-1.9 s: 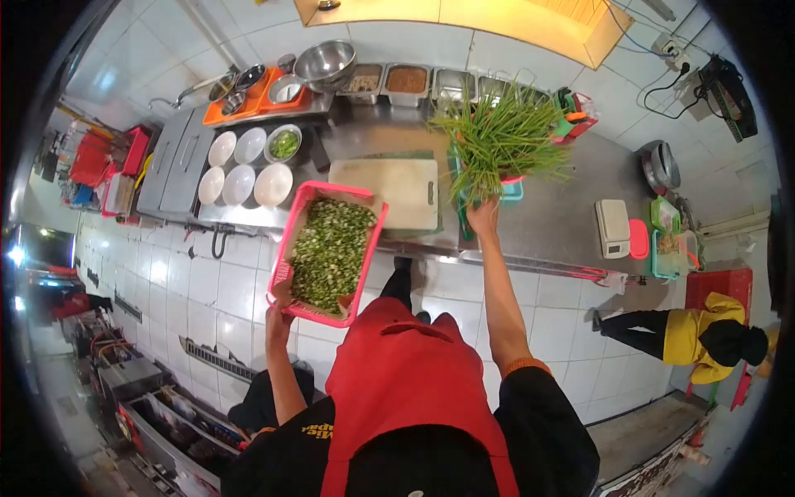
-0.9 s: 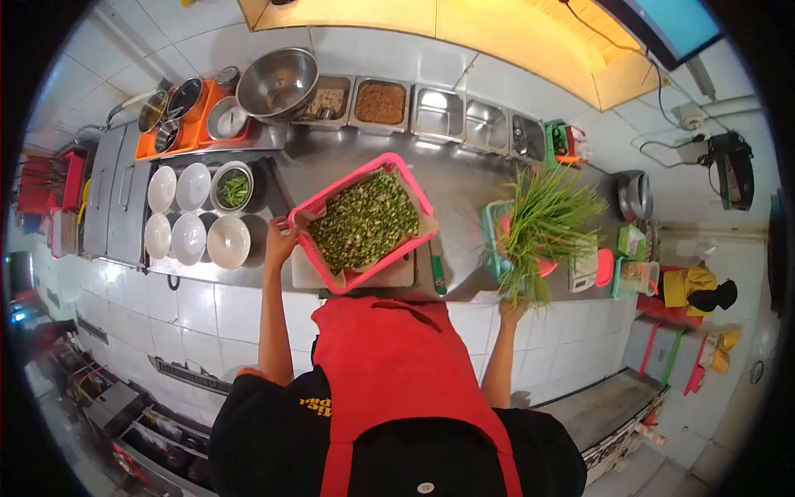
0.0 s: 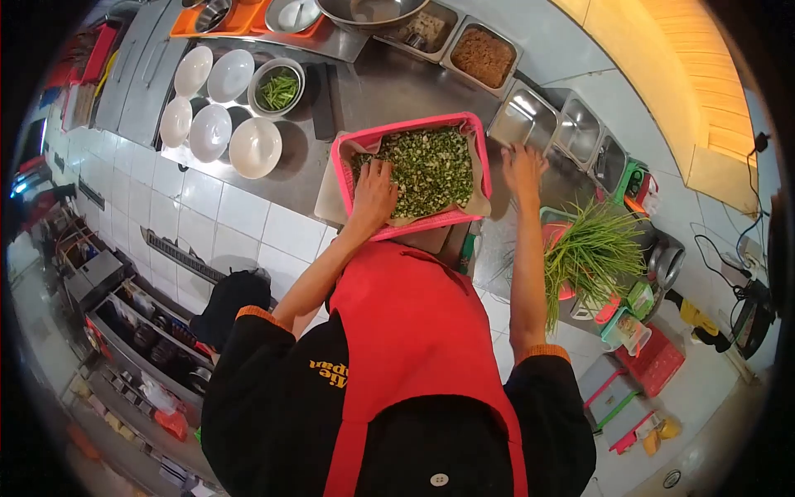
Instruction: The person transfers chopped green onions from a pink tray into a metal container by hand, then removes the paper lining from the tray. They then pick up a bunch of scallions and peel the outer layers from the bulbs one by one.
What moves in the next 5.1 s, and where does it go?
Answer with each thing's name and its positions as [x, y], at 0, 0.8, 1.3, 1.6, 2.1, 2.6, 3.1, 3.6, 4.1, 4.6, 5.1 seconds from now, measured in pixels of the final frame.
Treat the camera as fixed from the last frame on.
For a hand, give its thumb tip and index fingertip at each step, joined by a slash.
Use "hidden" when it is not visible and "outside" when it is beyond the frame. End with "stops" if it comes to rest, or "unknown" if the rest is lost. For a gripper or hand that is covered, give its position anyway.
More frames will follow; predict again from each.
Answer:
chopped green onions: [422, 170] [419, 171] [421, 172] [419, 171] [414, 176] [418, 175] [424, 172] [437, 180] [414, 188] stops
square steel container: [523, 121] [518, 142] [518, 142] [518, 142] [518, 142] [518, 142] [518, 142] [518, 139] [504, 136] [315, 170] [219, 146]
left hand: [397, 189]/[394, 169] [396, 199]/[394, 161] [403, 203]/[391, 164] [395, 212]/[384, 166] [406, 201]/[398, 153] [394, 207]/[397, 161] [403, 199]/[408, 164] [423, 174]/[424, 165] [437, 162]/[424, 124] [277, 167]/[278, 131] [198, 190]/[170, 157]
right hand: [506, 154]/[514, 144] [419, 187]/[420, 159] [446, 182]/[450, 166] [438, 197]/[452, 169] [424, 161]/[439, 134] [437, 196]/[449, 168] [440, 195]/[444, 182] [527, 168]/[528, 171] [543, 177]/[543, 182] [376, 176]/[379, 165] [450, 193]/[452, 184]

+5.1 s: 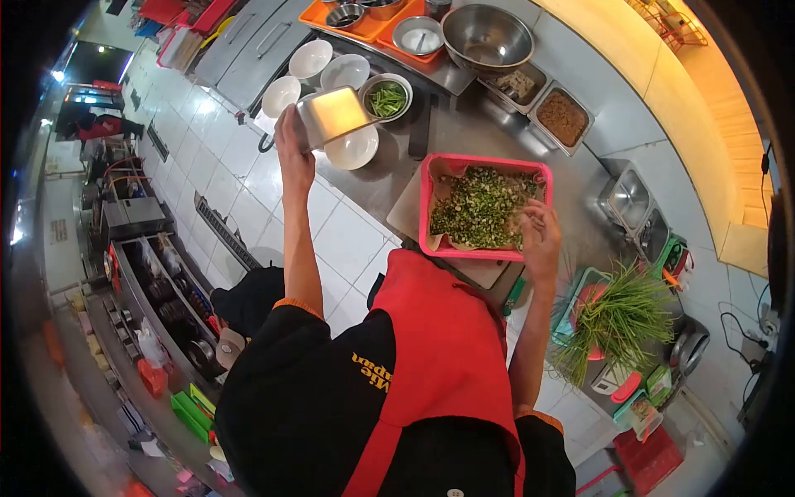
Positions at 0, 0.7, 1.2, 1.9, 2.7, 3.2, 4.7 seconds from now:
square steel container: [335, 118] [312, 125] [478, 152] [592, 244] [588, 224] stops
left hand: [301, 147]/[294, 105] [300, 141]/[259, 134] [458, 172]/[456, 153] [513, 236]/[517, 222] [468, 176]/[462, 170] [463, 183]/[461, 178] [490, 184]/[491, 173]
right hand: [524, 216]/[526, 209] [554, 236]/[556, 230] [543, 237]/[539, 233] [599, 264]/[597, 274] [523, 246]/[526, 244] [502, 243]/[499, 245] [494, 249]/[497, 239]

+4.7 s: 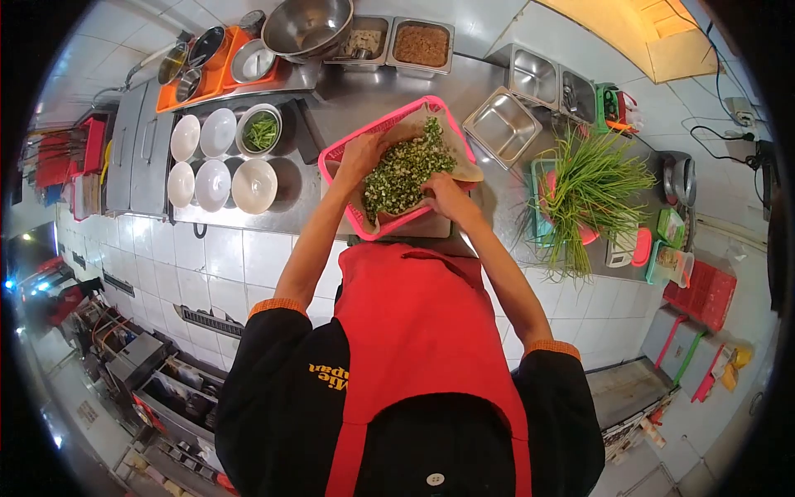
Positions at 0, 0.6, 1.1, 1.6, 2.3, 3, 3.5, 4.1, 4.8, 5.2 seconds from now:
brown paper liner: [407, 171] [408, 171] [421, 168] [463, 144] [480, 140] [486, 146] [501, 146] [511, 131] [510, 116] [533, 117]
chopped green onions: [405, 174] [406, 172] [419, 171] [457, 148] [476, 149] [491, 154] [502, 148] hidden hidden hidden
left hand: [388, 144]/[383, 134] [387, 142]/[385, 134] [400, 136]/[397, 131] [454, 104]/[463, 90] [467, 115]/[460, 102] [477, 126]/[461, 123] [476, 111]/[480, 117] [479, 79]/[492, 82] [477, 71]/[490, 73] [496, 70]/[506, 76]
right hand: [427, 199]/[424, 188] [437, 195]/[434, 193] [452, 201]/[449, 199] [495, 171]/[495, 168] [512, 159]/[508, 159] [520, 148]/[522, 147] [532, 138]/[526, 133] [536, 143]/[525, 140] [519, 159]/[530, 151] [558, 152]/[557, 148]

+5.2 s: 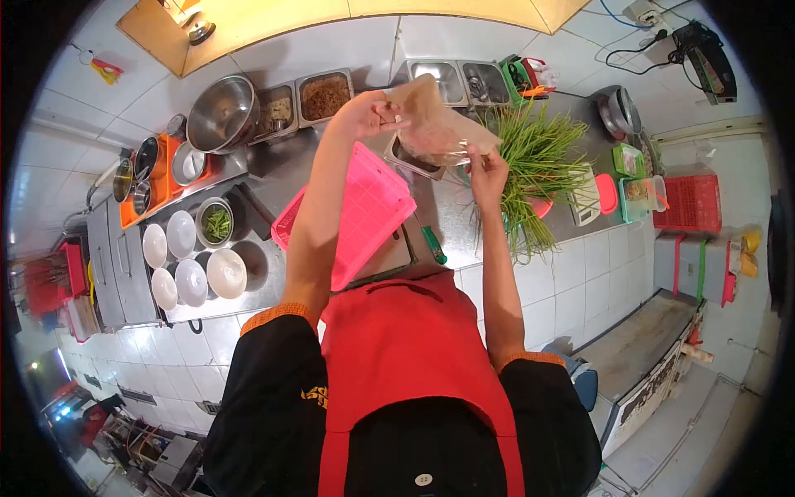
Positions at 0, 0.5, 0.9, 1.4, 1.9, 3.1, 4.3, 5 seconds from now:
brown paper liner: [437, 124] [429, 129] [418, 168] [422, 167] [360, 206] [340, 216] stops
left hand: [387, 97]/[397, 99] [406, 99]/[412, 110] [388, 103]/[392, 114] [408, 88]/[404, 101] [298, 171]/[303, 177] [327, 246]/[318, 221] [336, 263]/[333, 261] [331, 245]/[325, 222]
right hand: [468, 147]/[467, 144] [464, 142]/[458, 136] [421, 210]/[419, 206] [419, 218]/[410, 205] [375, 270]/[368, 254] [348, 218]/[330, 200] [387, 221]/[376, 212] [375, 219]/[357, 211]

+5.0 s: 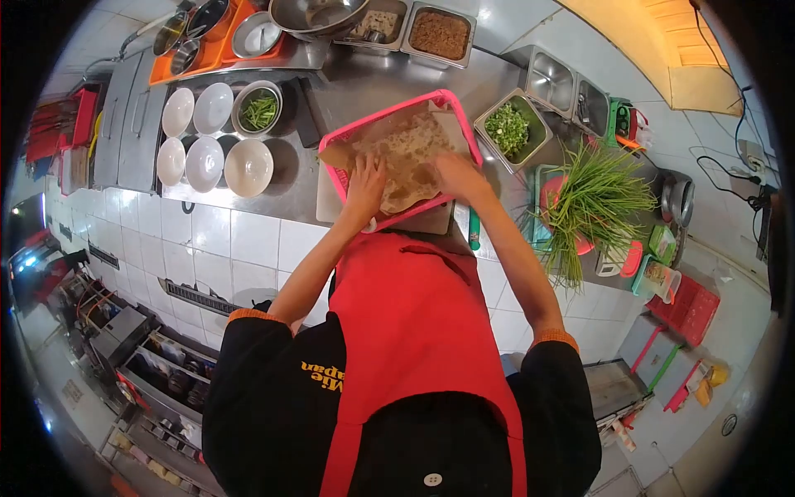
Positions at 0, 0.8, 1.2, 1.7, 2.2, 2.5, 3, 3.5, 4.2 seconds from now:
chopped green onions: [508, 128] [508, 128] [502, 126] [484, 100] [498, 60] [499, 51] [488, 55] [491, 56] [497, 58]
square steel container: [513, 129] [513, 129] [507, 127] [488, 100] [501, 60] stops
left hand: [379, 184]/[384, 158] [379, 175]/[378, 160] [395, 173]/[395, 137] [380, 182]/[375, 144] [378, 181]/[375, 144] [380, 182]/[376, 145] [381, 183]/[375, 144] [380, 180]/[376, 143] [334, 185]/[322, 183]
right hand: [438, 180]/[423, 163] [522, 161]/[530, 166] [516, 152]/[519, 155] [508, 118]/[512, 124] [505, 87]/[500, 85] [492, 66]/[502, 60] [483, 71]/[492, 44] [491, 66]/[491, 57] [493, 138]/[494, 126]

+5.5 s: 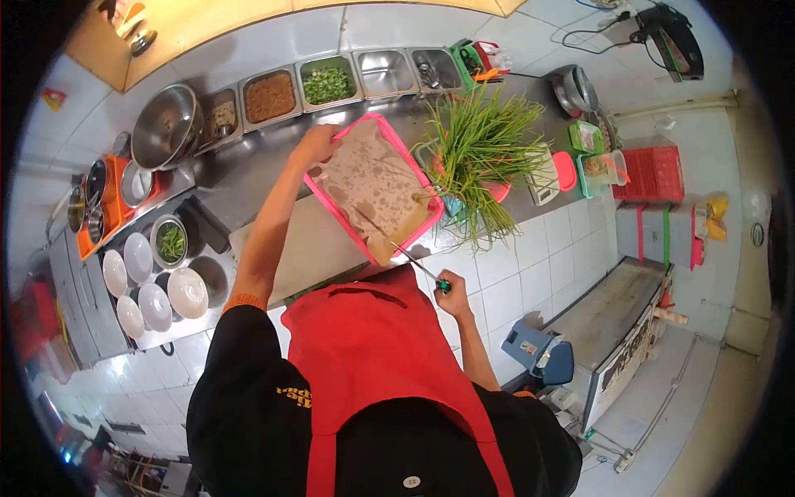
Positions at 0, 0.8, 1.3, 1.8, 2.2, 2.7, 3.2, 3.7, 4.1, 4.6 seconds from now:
pink plastic tray: [373, 188] [393, 192] stops
brown paper liner: [374, 190] [393, 196] stops
teal basket of long scallions: [478, 154] [478, 154] [478, 154] [485, 144] [485, 149] [497, 150] [509, 150] [506, 154] [507, 152] [530, 154]
green-handled knife: [404, 252] [304, 224] [307, 215] stops
small bunch of scallions: hidden hidden hidden [480, 133] [484, 123] [503, 121] [506, 114] [508, 93] [454, 86] [511, 120]
left hand: [341, 146]/[339, 141] [279, 219]/[282, 211] [415, 219]/[414, 189] [487, 174]/[473, 139] [480, 149]/[474, 112] [497, 137]/[494, 119] [499, 118]/[497, 108] [509, 105]/[502, 91] [459, 98]/[454, 93] [513, 146]/[513, 107]
right hand: [440, 287]/[441, 285] [334, 246]/[330, 235] [484, 228]/[486, 216] [481, 148]/[487, 144] [486, 150]/[486, 138] [508, 159]/[505, 149] [528, 163]/[524, 157] [504, 184]/[503, 176] [503, 184]/[507, 167] [467, 149]/[497, 122]

